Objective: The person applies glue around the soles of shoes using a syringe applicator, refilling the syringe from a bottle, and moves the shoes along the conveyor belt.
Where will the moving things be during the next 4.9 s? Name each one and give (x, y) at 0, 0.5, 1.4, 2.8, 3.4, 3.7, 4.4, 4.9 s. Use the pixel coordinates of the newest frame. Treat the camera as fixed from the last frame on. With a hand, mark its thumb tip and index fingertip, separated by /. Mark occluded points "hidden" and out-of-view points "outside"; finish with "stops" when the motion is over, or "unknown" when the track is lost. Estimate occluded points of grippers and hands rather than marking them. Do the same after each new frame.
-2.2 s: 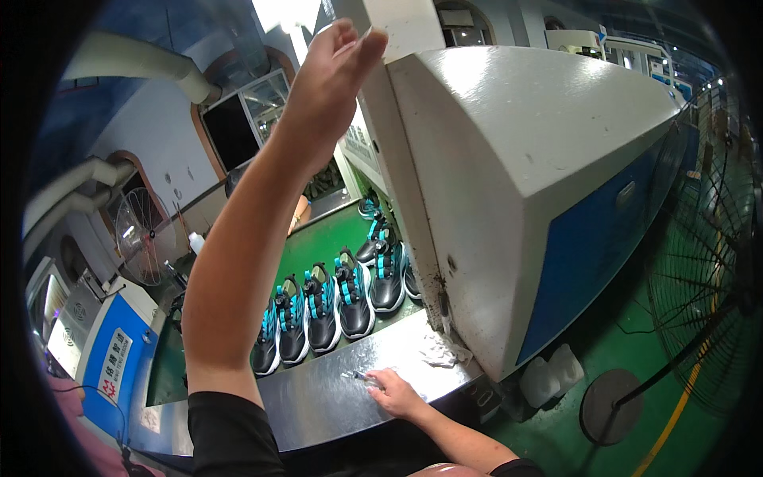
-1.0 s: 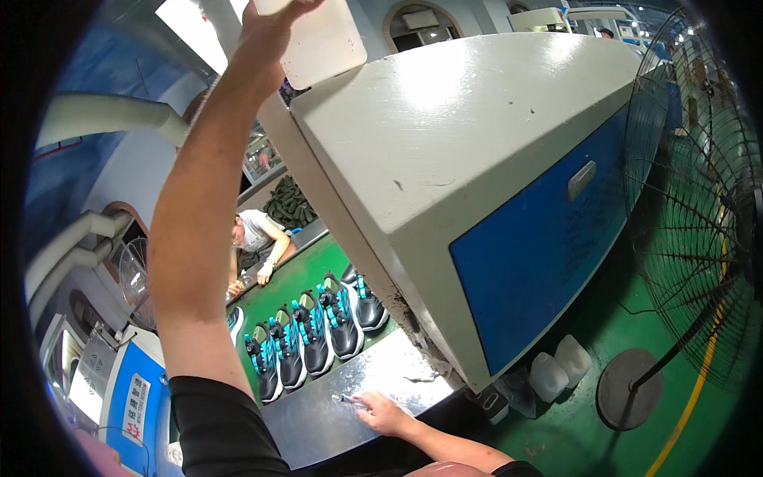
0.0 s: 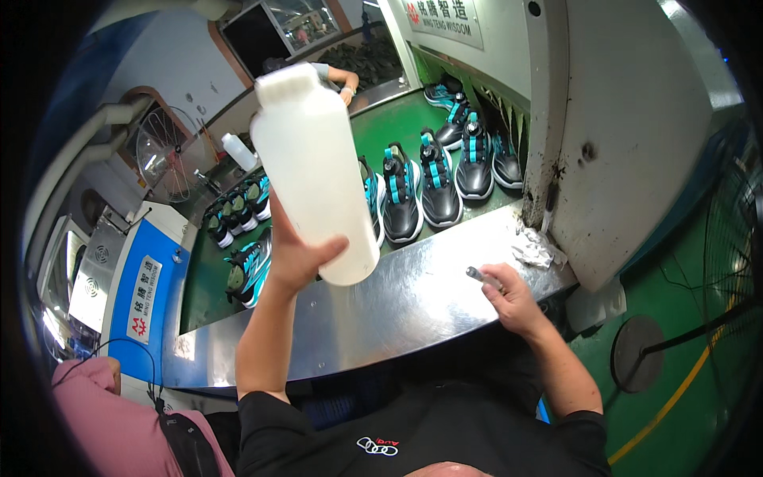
white plastic glue bottle: (315, 176) (374, 313) (371, 325) (407, 294) (411, 294) (413, 294) (413, 294) (399, 286)
clear syringe applicator: (484, 278) (440, 283) (454, 340) (458, 358) (455, 361) (456, 360) (452, 364) (449, 364)
left hand: (345, 240)/(294, 172) (355, 354)/(335, 294) (339, 345)/(369, 311) (375, 286)/(423, 299) (372, 283)/(425, 299) (376, 285)/(426, 299) (379, 283)/(437, 308) (374, 282)/(438, 305)
right hand: (481, 290)/(480, 272) (438, 294)/(462, 278) (461, 364)/(459, 322) (468, 370)/(478, 363) (470, 372)/(473, 365) (466, 370)/(473, 367) (463, 372)/(473, 374) (457, 377)/(451, 359)

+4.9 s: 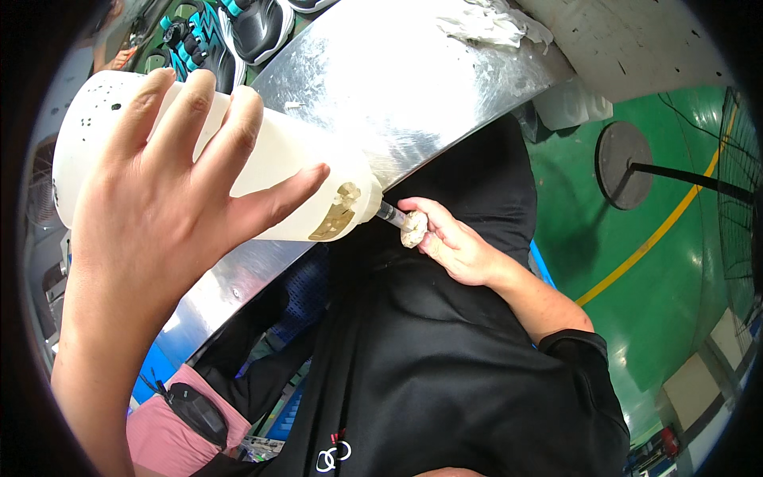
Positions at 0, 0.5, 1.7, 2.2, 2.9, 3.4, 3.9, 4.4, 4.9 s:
clear syringe applicator: (401, 221) (411, 216) (542, 140) (540, 129) (538, 127) (476, 148) (285, 214) (322, 212) (321, 197)
crumpled white tissue: (483, 23) (483, 23) (483, 23) (483, 23) (483, 23) (483, 23) (476, 14) (438, 11) (306, 173)
left hand: (201, 171)/(323, 157) (218, 173)/(349, 150) unknown
right hand: (418, 238)/(401, 210) (420, 232)/(419, 231) (549, 163)/(525, 172) (548, 152)/(531, 169) (542, 148)/(530, 164) (503, 180)/(473, 189) (482, 48)/(488, 37) (465, 19)/(469, 19) (327, 180)/(322, 160)

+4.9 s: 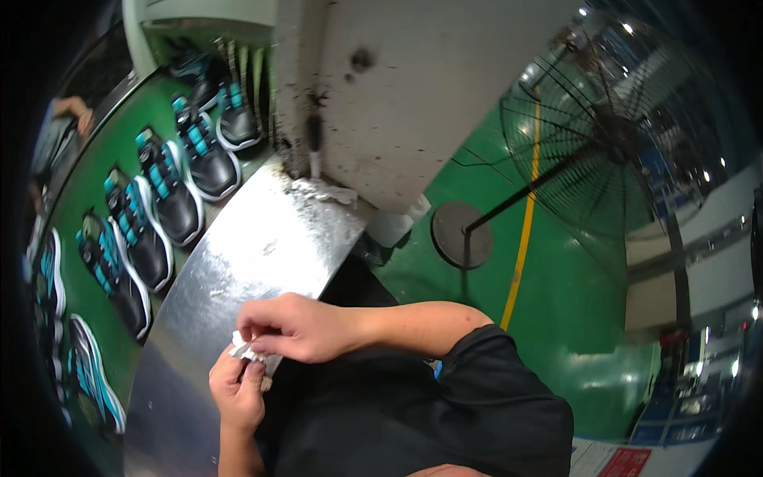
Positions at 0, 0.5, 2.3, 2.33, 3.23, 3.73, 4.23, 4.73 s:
clear syringe applicator: (253, 364) (257, 370) (198, 374) (197, 373) (219, 383) (229, 384) (167, 358) (159, 346)
small white syringe nozzle: (218, 291) (218, 291) hidden hidden (244, 349) (248, 351) (131, 310) (116, 295)
crumpled white tissue: (246, 347) (259, 358) (311, 203) stops
left hand: (259, 360)/(263, 356) (260, 369)/(255, 370) (206, 373)/(195, 360) (206, 374)/(195, 360) (240, 374)/(226, 357) (250, 372)/(237, 358) (146, 345)/(162, 326) (123, 333)/(145, 331)
right hand: (258, 349)/(252, 337) (264, 363)/(248, 355) (234, 286)/(236, 282) (234, 285)/(235, 283) (266, 342)/(256, 335) (262, 347)/(256, 343) (238, 378)/(185, 349) (236, 395)/(163, 376)

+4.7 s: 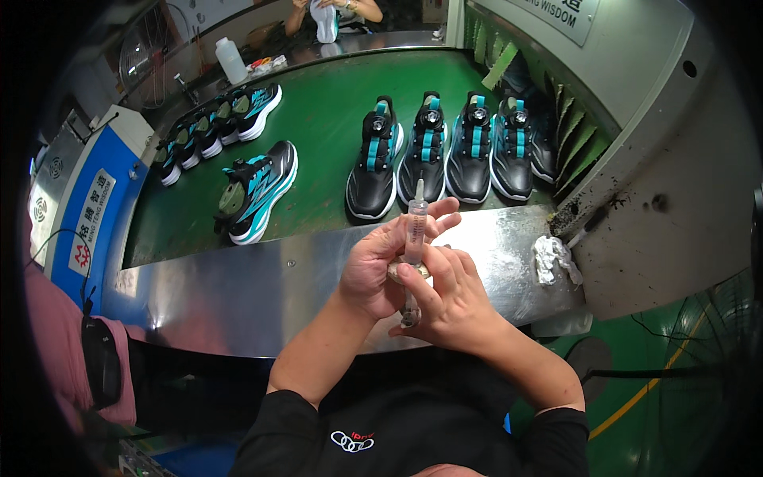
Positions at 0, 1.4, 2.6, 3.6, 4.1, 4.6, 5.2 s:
clear syringe applicator: (414, 250) (500, 224) (507, 292) (507, 325) (495, 288) (436, 296) (446, 300)
small white syringe nozzle: (420, 188) (515, 170) (510, 239) (497, 279) (423, 252) (359, 263) (368, 261)
black and teal sneaker: (256, 191) (262, 202) (299, 278) (362, 271) (353, 285) (353, 301) (351, 300)
left hand: (401, 214)/(429, 233) (236, 222)/(221, 201) (254, 214)/(264, 226) (285, 208)/(324, 197) (326, 273)/(330, 215) (341, 311)/(338, 238) (338, 309)/(336, 236)
right hand: (403, 331)/(395, 270) (478, 254)/(477, 245) (482, 352)/(508, 279) (501, 387)/(508, 315) (630, 353)/(491, 260) (598, 357)/(438, 271) (616, 371)/(445, 277)

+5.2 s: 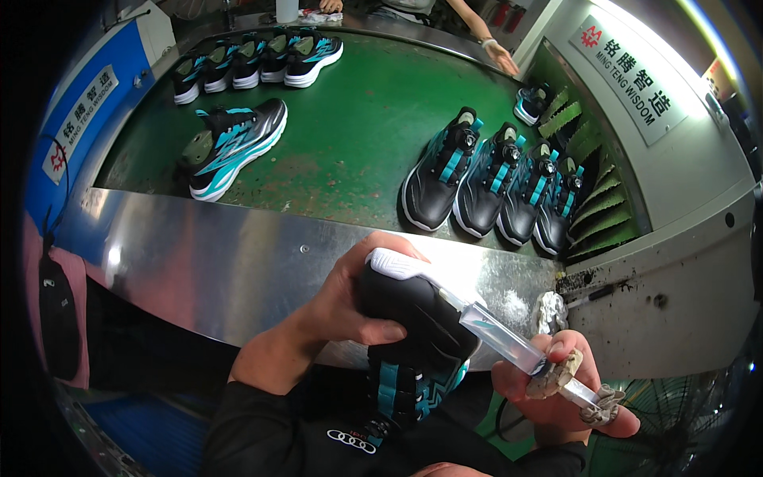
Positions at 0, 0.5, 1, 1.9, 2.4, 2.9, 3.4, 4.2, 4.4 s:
clear syringe applicator: (531, 360) (529, 361) (509, 361) (492, 392) (491, 404) (482, 397) (461, 392) (467, 404) (486, 423)
small white syringe nozzle: (451, 298) (461, 300) (457, 308) (448, 351) (450, 366) (450, 356) (439, 344) (443, 354) (456, 384)
black and teal sneaker: (417, 334) (409, 320) (398, 303) (375, 298) (380, 301) (344, 305) (300, 319) (363, 332) (372, 339)
left hand: (400, 342)/(410, 253) (387, 305)/(392, 232) (361, 254)/(382, 208) (323, 196)/(354, 196) (342, 195)/(370, 197) (302, 206)/(325, 209) (210, 303)/(231, 297) (336, 429)/(351, 383) (357, 430)/(389, 398)
right hand: (637, 429)/(558, 348) (615, 430)/(549, 350) (584, 432)/(525, 352) (558, 452)/(498, 384) (550, 460)/(498, 397) (534, 456)/(487, 392) (490, 462)/(465, 387) outside/(468, 397) outside/(490, 412)

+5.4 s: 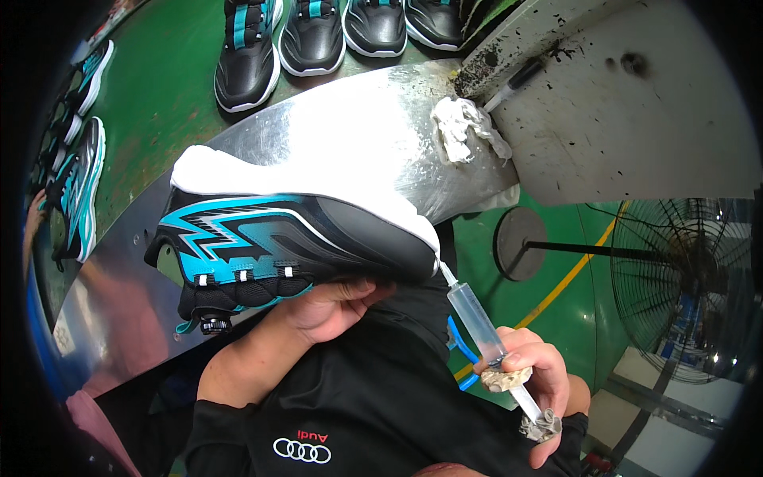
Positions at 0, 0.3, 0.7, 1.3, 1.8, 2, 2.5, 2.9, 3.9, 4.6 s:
clear syringe applicator: (494, 355) (476, 360) (449, 353) (433, 348) (457, 278) (405, 227) (371, 179) stops
small white syringe nozzle: (447, 273) (448, 272) (442, 270) (432, 271) (472, 192) (419, 143) (385, 106) (382, 107) (392, 106) (385, 105)
black and teal sneaker: (290, 233) (294, 232) (278, 209) (269, 199) (233, 264) (218, 267) (170, 96) (213, 49) (207, 56) (207, 56)
black and teal sneaker: (78, 191) (78, 191) (78, 191) (78, 191) (78, 191) (78, 191) (78, 191) (78, 191) (78, 191) (119, 224)
left hand: (360, 288)/(371, 253) (364, 276)/(375, 244) (355, 259)/(383, 229) (344, 247)/(389, 228) (297, 349)/(318, 301) (231, 370)/(232, 313) (136, 174)/(149, 158) (190, 101)/(199, 106) (59, 246)/(77, 241) (108, 292)/(133, 306)
right hand: (529, 469)/(506, 361) (482, 469)/(481, 374) (432, 444)/(447, 374) (406, 420)/(428, 367) (417, 375)/(469, 288) (379, 307)/(406, 216) (342, 255)/(370, 165) (341, 254)/(367, 167) (347, 250)/(379, 166) (344, 254)/(377, 167)

